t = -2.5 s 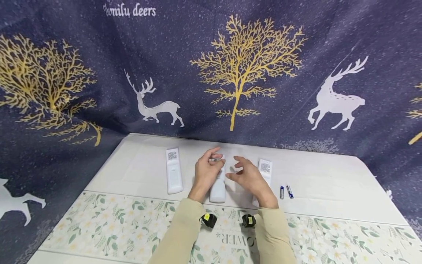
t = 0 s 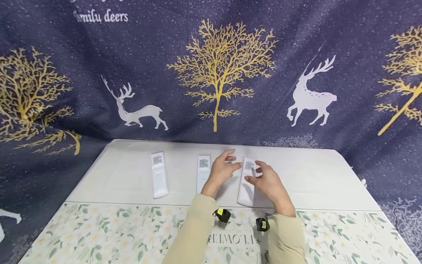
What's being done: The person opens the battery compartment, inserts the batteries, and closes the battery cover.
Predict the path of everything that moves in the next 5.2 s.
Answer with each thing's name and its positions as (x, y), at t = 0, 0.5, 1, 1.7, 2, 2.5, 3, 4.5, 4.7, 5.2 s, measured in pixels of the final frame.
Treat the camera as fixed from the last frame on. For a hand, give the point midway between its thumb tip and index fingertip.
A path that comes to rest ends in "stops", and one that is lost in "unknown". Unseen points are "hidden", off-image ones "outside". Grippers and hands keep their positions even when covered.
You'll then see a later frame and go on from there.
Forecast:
white remote control: (247, 182) (246, 181) (241, 179) (234, 169) (232, 168) (230, 166) stops
white battery cover: (246, 191) (246, 191) (242, 189) (235, 181) (233, 180) stops
left hand: (238, 157) (240, 164) (238, 165) (230, 155) (229, 153) (228, 152) stops
right hand: (251, 170) (250, 175) (245, 172) (237, 174) (235, 176) (235, 176) (234, 176) (234, 174) stops

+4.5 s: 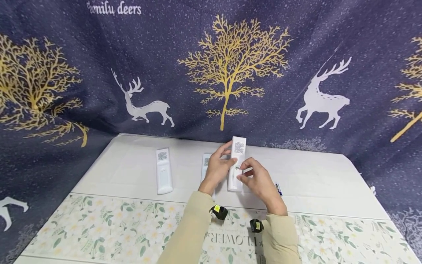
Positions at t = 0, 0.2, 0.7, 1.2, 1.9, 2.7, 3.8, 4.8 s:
white battery cover: (237, 177) (237, 178) (239, 178) (244, 174) (251, 173) (250, 181) (251, 186) (252, 187)
right hand: (240, 174) (240, 174) (241, 173) (247, 169) (254, 167) (252, 175) (254, 180) (260, 176)

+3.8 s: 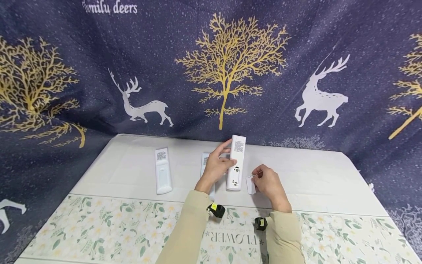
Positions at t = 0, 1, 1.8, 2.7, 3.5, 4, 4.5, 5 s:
blue and silver battery: hidden hidden (270, 189) (270, 191) (267, 178) (262, 171) (256, 166) (250, 164)
right hand: (253, 179) (259, 175) (267, 173) (268, 187) (267, 177) (262, 167) (256, 163) (251, 161)

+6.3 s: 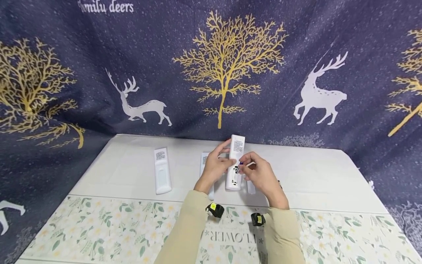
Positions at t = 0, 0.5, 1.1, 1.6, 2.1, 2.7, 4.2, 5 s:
blue and silver battery: (239, 169) (238, 170) (236, 175) (235, 178) (236, 176) (236, 175) (234, 178) (234, 180)

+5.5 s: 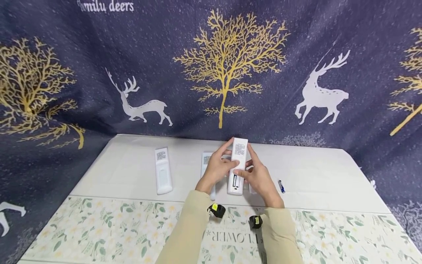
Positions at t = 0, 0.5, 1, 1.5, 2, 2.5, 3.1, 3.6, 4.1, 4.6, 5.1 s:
right hand: (242, 157) (242, 158) (243, 158) (243, 158) (248, 160) (256, 161) (268, 163) (273, 173) (276, 177) (276, 183) (276, 187)

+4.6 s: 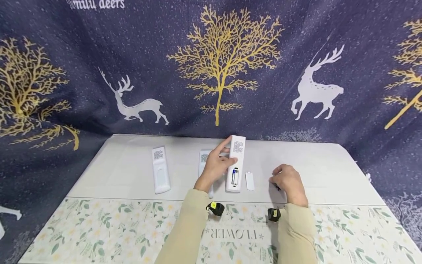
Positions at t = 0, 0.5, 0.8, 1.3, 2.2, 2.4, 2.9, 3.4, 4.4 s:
blue and silver battery: (277, 186) (274, 185) (269, 181) (253, 177) (241, 178) (240, 178) (237, 179) (235, 181) (234, 174)
right hand: (273, 179) (273, 183) (268, 178) (252, 173) (241, 175) (239, 176) (237, 178) (236, 181) (238, 163)

